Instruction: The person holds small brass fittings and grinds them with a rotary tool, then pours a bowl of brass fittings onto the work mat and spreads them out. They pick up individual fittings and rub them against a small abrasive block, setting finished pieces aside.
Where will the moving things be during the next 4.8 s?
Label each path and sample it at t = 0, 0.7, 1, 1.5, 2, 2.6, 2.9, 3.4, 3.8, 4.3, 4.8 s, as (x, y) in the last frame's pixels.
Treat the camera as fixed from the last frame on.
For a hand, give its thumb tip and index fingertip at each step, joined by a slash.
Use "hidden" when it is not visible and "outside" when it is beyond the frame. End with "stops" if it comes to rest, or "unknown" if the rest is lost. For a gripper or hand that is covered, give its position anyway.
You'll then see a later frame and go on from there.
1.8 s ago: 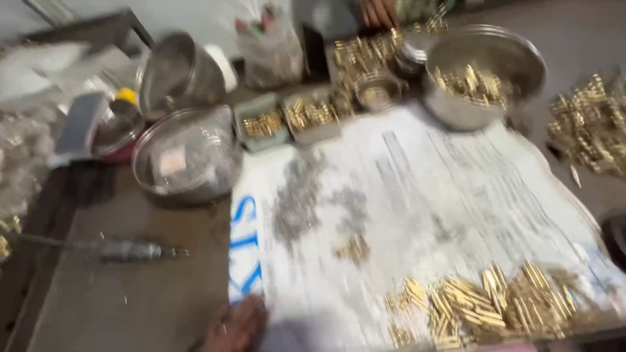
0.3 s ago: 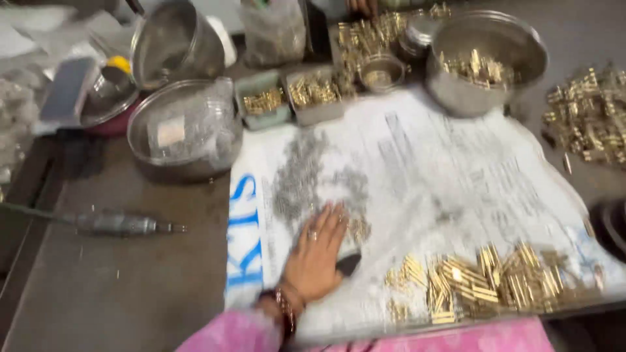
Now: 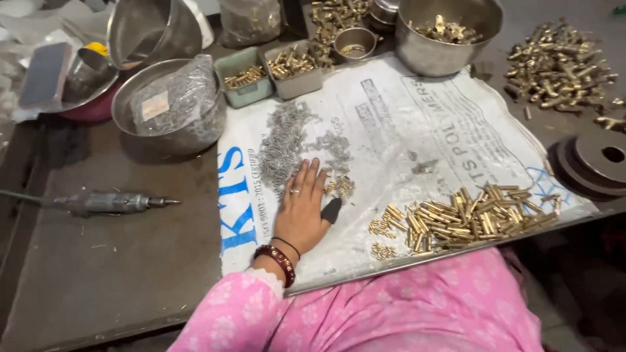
clear plastic bag of springs: (174, 102) (174, 102) (174, 102) (174, 102) (174, 102) (174, 102) (174, 102) (174, 102) (174, 102) (109, 55) (161, 191)
pile of small steel springs: (286, 145) (293, 137) (294, 141) (292, 146) (293, 142) (295, 143) (301, 147) (306, 163) (321, 172) (315, 171) (294, 163)
left hand: (328, 212)/(323, 169) (318, 191)/(304, 155) (319, 188)/(302, 160) (298, 186)/(278, 155) (306, 193)/(285, 160) (295, 185)/(277, 158) (289, 135)/(271, 114) (298, 136)/(297, 107) (263, 125)/(246, 90) (75, 75)/(60, 51) (43, 127)/(43, 123)
right hand: (601, 325)/(595, 310) (321, 189)/(316, 158) (325, 180)/(321, 156) (352, 192)/(344, 170) (359, 188)/(352, 163) (375, 181)/(381, 151) (340, 187)/(347, 145) (310, 129)/(311, 101) (347, 145)/(342, 130) (350, 155)/(346, 141) (284, 145)/(286, 109)

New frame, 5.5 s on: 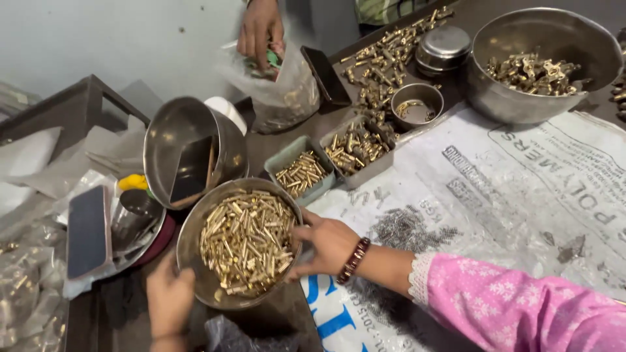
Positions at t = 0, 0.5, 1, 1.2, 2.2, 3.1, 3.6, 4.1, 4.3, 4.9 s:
wide steel bowl: (241, 242) (374, 296) outside outside outside outside outside outside outside outside
batch of shiny brass tubes: (247, 241) (365, 297) (609, 311) (602, 262) outside outside (619, 215) stops
left hand: (192, 273)/(191, 247) (277, 294)/(283, 271) (609, 263)/(586, 230) (592, 195)/(583, 183) (522, 198)/(562, 207) (534, 179)/(582, 186) (551, 149)/(590, 158) (549, 109)/(575, 119) (556, 127)/(577, 134) outside
right hand: (297, 283)/(304, 249) outside outside outside outside outside outside outside outside unknown

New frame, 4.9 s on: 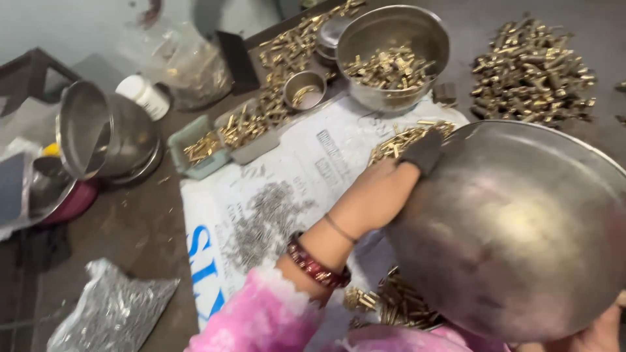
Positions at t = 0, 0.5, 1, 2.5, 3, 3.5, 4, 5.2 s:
clear plastic bag of springs: (112, 311) (112, 311) (112, 311) (127, 286) (154, 251) (143, 244) stops
wide steel bowl: (509, 230) (396, 224) (281, 251) (81, 227) stops
deep steel bowl: (392, 59) (392, 59) (392, 59) (392, 59) (392, 59) (392, 59) (392, 59) (339, 118)
batch of dark brass fittings: (389, 69) (389, 69) (389, 69) (389, 69) (389, 69) (389, 69) (389, 69) (329, 156)
left hand: (412, 168)/(416, 171) (279, 198)/(299, 188) (159, 265)/(172, 242) (57, 301)/(51, 300) (106, 243)/(91, 238) (181, 309)/(166, 290) (249, 289)/(249, 273) (266, 144)/(289, 141)

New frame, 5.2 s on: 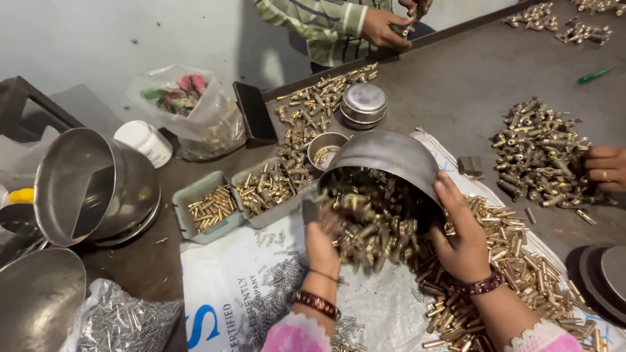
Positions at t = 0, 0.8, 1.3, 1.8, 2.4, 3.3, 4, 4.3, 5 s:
deep steel bowl: (383, 181) (379, 202) (443, 129) (445, 123) stops
batch of dark brass fittings: (370, 220) (383, 265) (395, 238) (384, 236) (385, 229) (371, 238) (375, 239) (370, 238) (370, 237)
left hand: (307, 207)/(324, 201) (305, 224)/(321, 215) (311, 218)/(325, 204) (317, 216)/(338, 205) (321, 227)/(317, 214) (336, 235)/(323, 215) (348, 239)/(323, 214) stops
right hand: (435, 226)/(439, 181) (435, 211)/(444, 174) (462, 175)/(460, 162) (442, 187)/(433, 175) (429, 196)/(419, 186) (392, 219)/(402, 188) (443, 208)/(461, 171) (396, 234)/(398, 202) (396, 233)/(398, 205)

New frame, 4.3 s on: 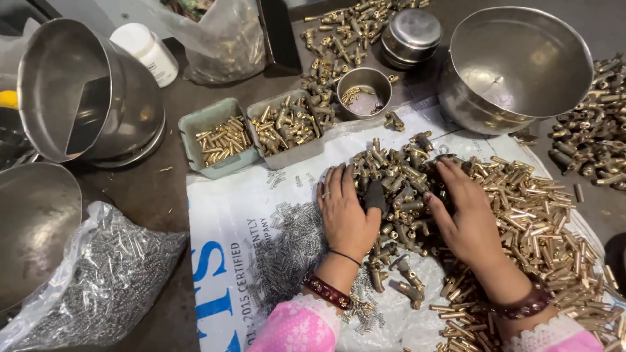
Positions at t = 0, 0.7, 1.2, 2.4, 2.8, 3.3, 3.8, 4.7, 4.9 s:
batch of dark brass fittings: (401, 200) (402, 200) (406, 203) (381, 209) (379, 219) (387, 202) stops
small handful of brass fittings: hidden hidden hidden hidden hidden outside outside (333, 312) outside
left hand: (373, 196)/(348, 165) (372, 198)/(349, 164) (362, 183)/(340, 161) (338, 181)/(332, 161) (278, 251)/(302, 211) outside outside (338, 331)/(344, 303) outside/(378, 337)
right hand: (430, 199)/(441, 162) (431, 198)/(440, 165) (467, 177)/(471, 147) (399, 178)/(394, 155) (413, 201)/(408, 179) (406, 325)/(416, 306) outside (375, 323)/(369, 308) outside

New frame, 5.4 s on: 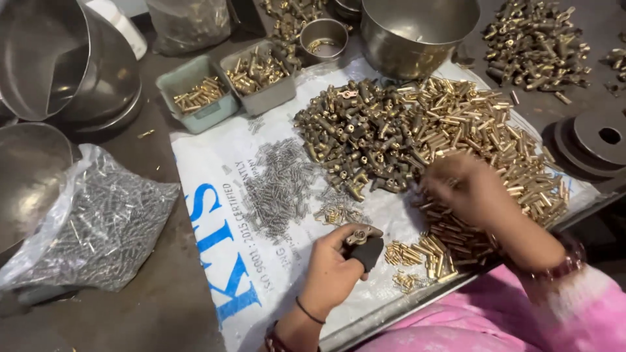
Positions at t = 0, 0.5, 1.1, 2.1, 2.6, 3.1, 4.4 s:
small handful of brass fittings: (357, 238) (355, 235) (378, 246) (357, 246) (355, 255) (368, 264) (338, 226)
left hand: (372, 250)/(379, 234) (367, 248)/(371, 227) (385, 265)/(391, 251) (348, 220)/(364, 247) (347, 229)/(358, 243) (360, 243)/(374, 253) (350, 236)/(356, 216)
right hand: (430, 180)/(427, 175) (397, 216)/(387, 208) (391, 239)/(382, 234) (389, 229)/(384, 219) (371, 247)/(371, 237) (392, 183)/(394, 163) (378, 230)/(378, 214)

